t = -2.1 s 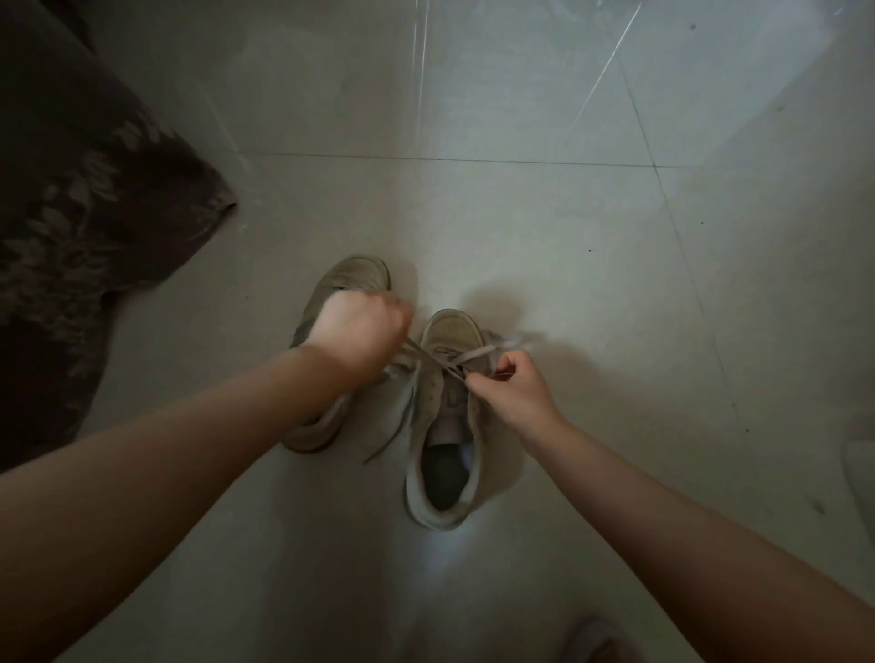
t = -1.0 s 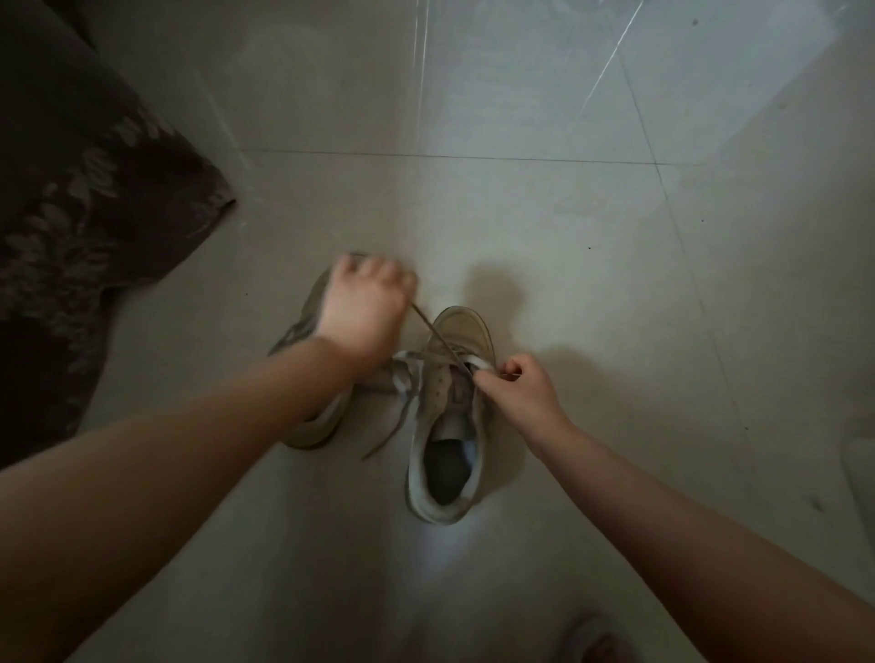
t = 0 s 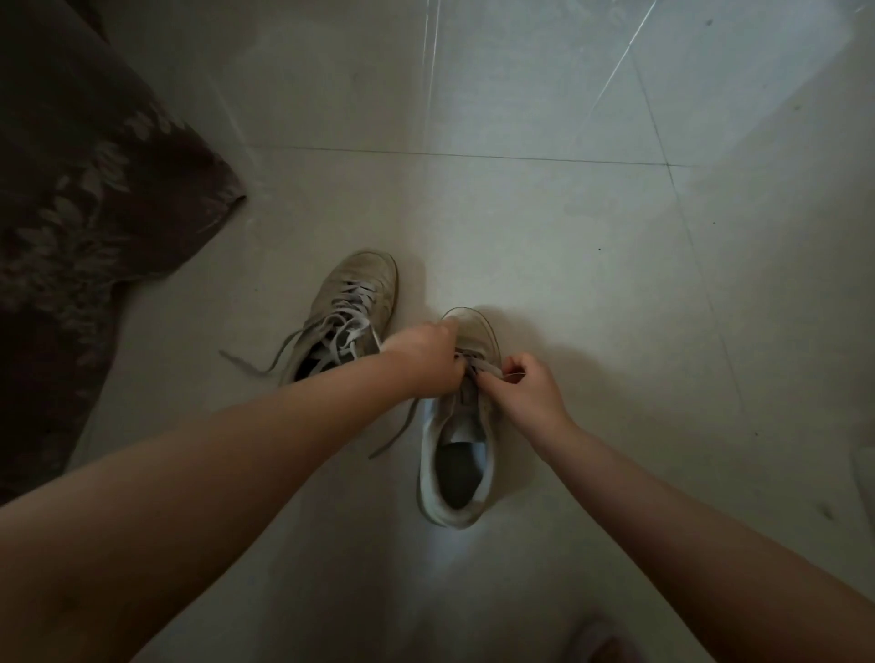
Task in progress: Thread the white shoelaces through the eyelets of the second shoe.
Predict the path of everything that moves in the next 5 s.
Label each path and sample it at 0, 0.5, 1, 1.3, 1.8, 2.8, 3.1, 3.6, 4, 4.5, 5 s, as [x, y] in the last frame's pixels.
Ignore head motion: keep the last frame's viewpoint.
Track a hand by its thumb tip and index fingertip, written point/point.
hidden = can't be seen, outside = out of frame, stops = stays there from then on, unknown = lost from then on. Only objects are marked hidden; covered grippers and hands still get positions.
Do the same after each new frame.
white shoelace: [465, 361] [448, 347] [439, 397] [428, 381] [459, 332] [430, 325] [453, 317] [425, 336] [423, 333] [438, 328] [494, 361]
left hand: [463, 352]/[448, 339] [414, 292]/[401, 313] [428, 406]/[426, 426] [422, 366]/[409, 370] [494, 284]/[496, 308] [446, 316]/[447, 344] [464, 333]/[463, 343] [442, 357]/[438, 361] [438, 351]/[439, 365] [473, 357]/[449, 367] [456, 358]/[448, 351]
right hand: [474, 373]/[501, 375] [470, 375]/[495, 366] [464, 402]/[457, 410] [477, 398]/[451, 385] [497, 291]/[475, 305] [455, 369]/[463, 356] [459, 346]/[461, 347] [477, 368]/[480, 376] [467, 379]/[466, 380] [471, 372]/[479, 388] [551, 333]/[554, 335]

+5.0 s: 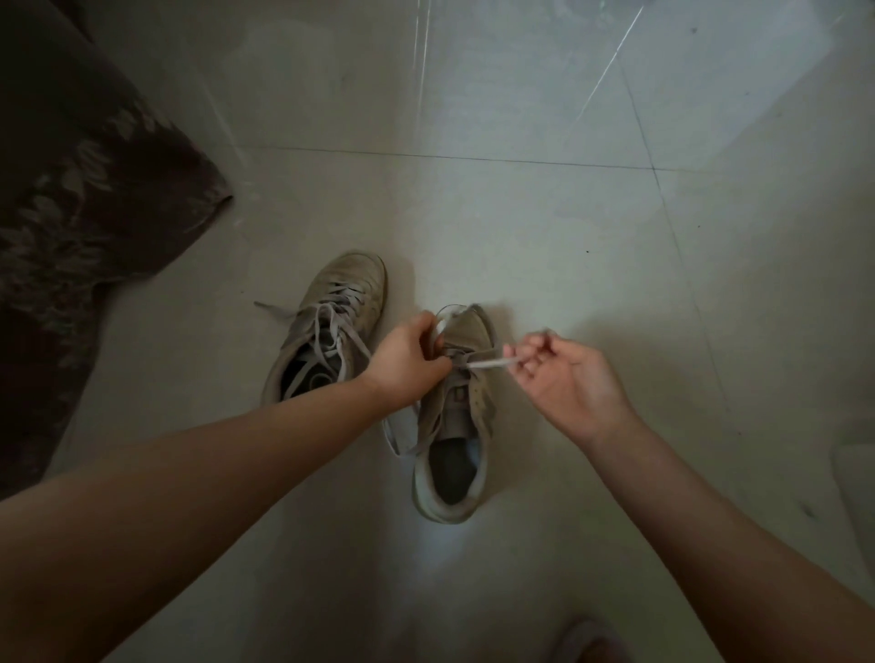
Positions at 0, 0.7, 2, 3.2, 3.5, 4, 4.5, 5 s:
white shoelace: [481, 362] [485, 374] [455, 365] [458, 364] [440, 370] [463, 333] [450, 289] [475, 322]
left hand: [444, 360]/[436, 352] [437, 357]/[443, 327] [439, 379]/[429, 330] [432, 439]/[405, 406] [438, 378]/[421, 393] [408, 341]/[375, 356] [402, 256]/[410, 281] [467, 341]/[469, 346]
right hand: [538, 335]/[540, 336] [526, 378]/[546, 369] [458, 364]/[460, 366] [475, 378]/[479, 359] [426, 392]/[429, 373] [520, 314]/[521, 321] [470, 320]/[471, 319] [476, 284]/[452, 299]

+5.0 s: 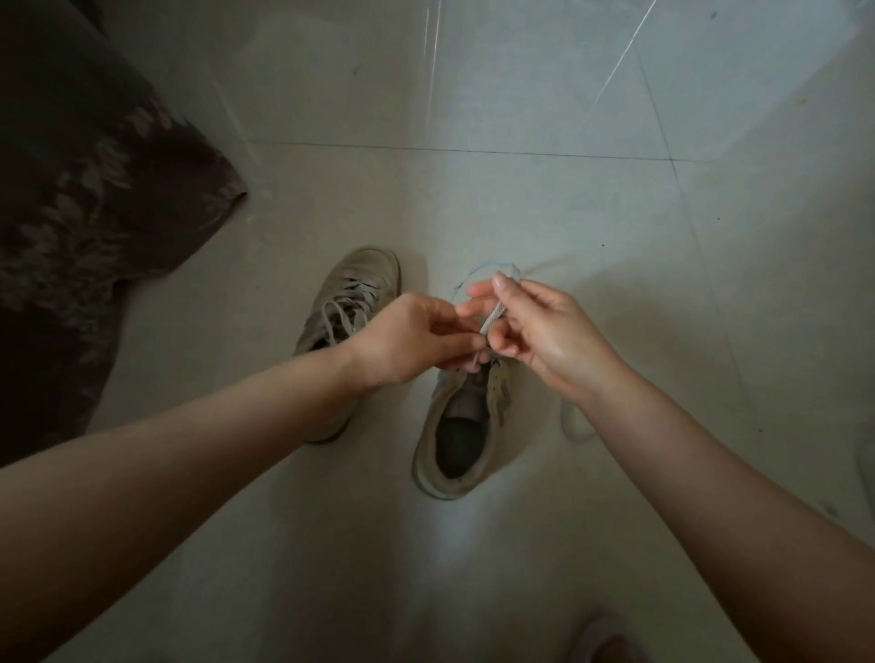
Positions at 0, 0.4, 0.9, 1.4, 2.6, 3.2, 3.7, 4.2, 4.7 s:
worn off-white sneaker: [465, 399] [465, 399] [466, 398] [460, 397] [447, 388] stops
white shoelace: [492, 317] [447, 317] [449, 324] [460, 327] [488, 345] [471, 354] [475, 371] [486, 367] [448, 334]
left hand: [484, 336]/[486, 342] [449, 343]/[439, 323] [461, 353]/[452, 340] [455, 353]/[458, 344] [435, 348]/[430, 302] [438, 344]/[424, 298] [432, 341]/[435, 314] [439, 353]/[442, 319] [401, 257]/[408, 272]
right hand: [493, 279]/[469, 294] [487, 355]/[483, 361] [468, 368]/[476, 372] [472, 362]/[470, 370] [547, 313]/[555, 333] [464, 356]/[470, 341] [489, 377]/[501, 391] [518, 372]/[525, 378] [526, 317]/[526, 297]

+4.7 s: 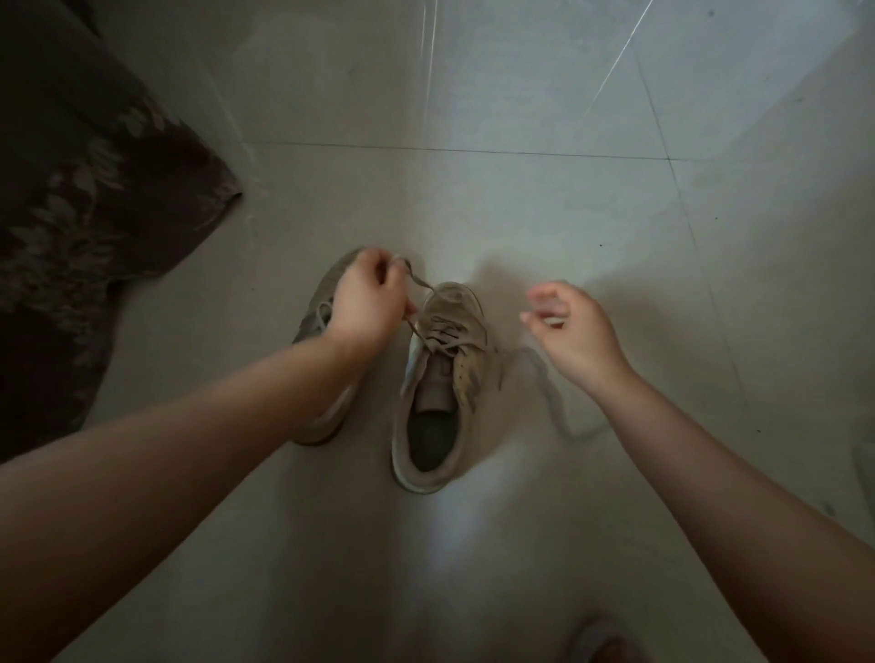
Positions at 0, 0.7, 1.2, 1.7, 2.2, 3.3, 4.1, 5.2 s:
white shoelace: [444, 335] [464, 325] [471, 307] [467, 286] [487, 299] [478, 315] [476, 325] [453, 350]
left hand: [397, 258]/[404, 273] [437, 283]/[435, 257] [524, 348]/[516, 333] [467, 256]/[486, 266] [500, 323]/[510, 350] [479, 339]/[470, 351] [458, 360]/[462, 349] [445, 359]/[432, 353]
right hand: [523, 317]/[523, 298] [495, 327]/[492, 334] [532, 243]/[532, 242] [450, 340]/[453, 355] [515, 275]/[495, 291] [476, 336]/[475, 336] [475, 366]/[471, 369] [470, 367]/[506, 358]

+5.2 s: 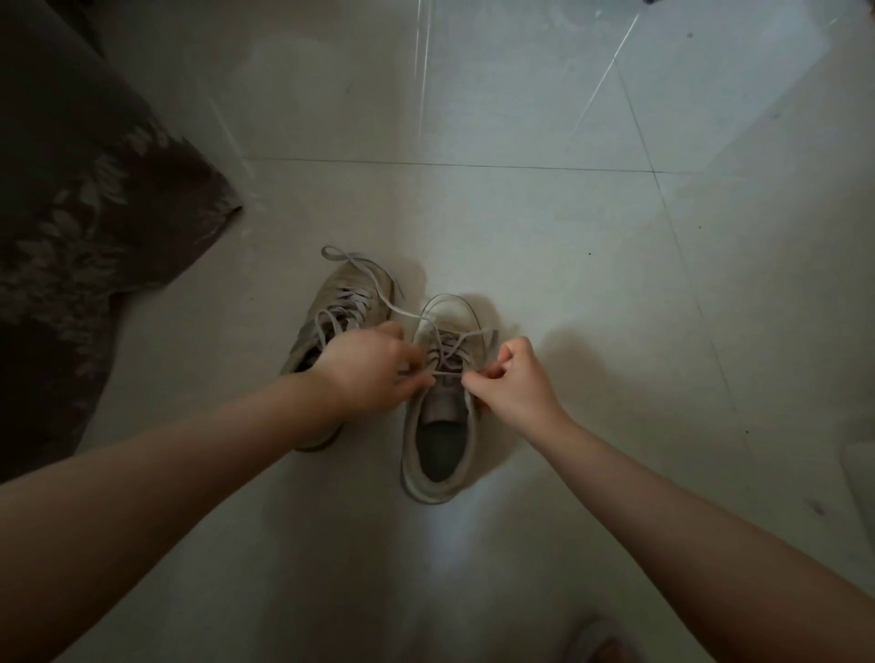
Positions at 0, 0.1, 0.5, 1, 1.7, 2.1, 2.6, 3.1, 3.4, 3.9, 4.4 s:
white shoelace: [448, 355] [446, 358] [450, 350] [438, 344] [463, 333] [475, 324] [479, 330] [484, 338] [471, 327] [470, 339] [471, 347]
left hand: [441, 364]/[427, 359] [423, 341]/[406, 340] [418, 366]/[411, 345] [369, 303]/[381, 290] [454, 308]/[452, 314] [433, 292]/[421, 316] [466, 320]/[455, 332] [464, 401]/[450, 364] [462, 381]/[465, 365] [446, 372]/[441, 365] [443, 373]/[438, 364]
right hand: [464, 372]/[500, 362] [467, 372]/[503, 363] [462, 375]/[494, 366] [465, 374]/[495, 364] [443, 359]/[450, 333] [538, 329]/[527, 346] [496, 330]/[484, 323] [515, 328]/[504, 325] [496, 339]/[497, 341] [490, 359]/[488, 358] [495, 369]/[488, 367]

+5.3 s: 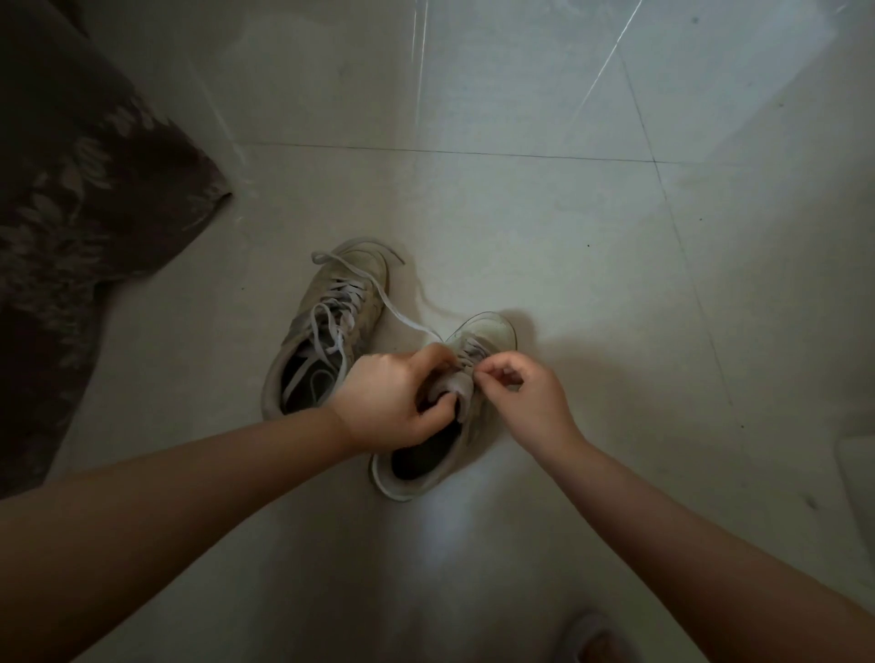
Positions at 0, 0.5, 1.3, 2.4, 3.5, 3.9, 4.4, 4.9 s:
white shoelace: [465, 351] [461, 350] [431, 354] [417, 345] [463, 301] [477, 311] [442, 315] [431, 314]
left hand: [453, 386]/[452, 356] [457, 368]/[466, 356] [398, 325]/[375, 337] [389, 331]/[387, 334] [426, 252]/[412, 256] [493, 339]/[469, 341] [458, 320]/[457, 324] [454, 339]/[450, 332]
right hand: [475, 376]/[476, 373] [463, 377]/[462, 364] [446, 385]/[466, 352] [440, 346]/[446, 347] [473, 323]/[470, 328] [479, 273]/[466, 282] [464, 333]/[466, 323] [429, 428]/[457, 337]

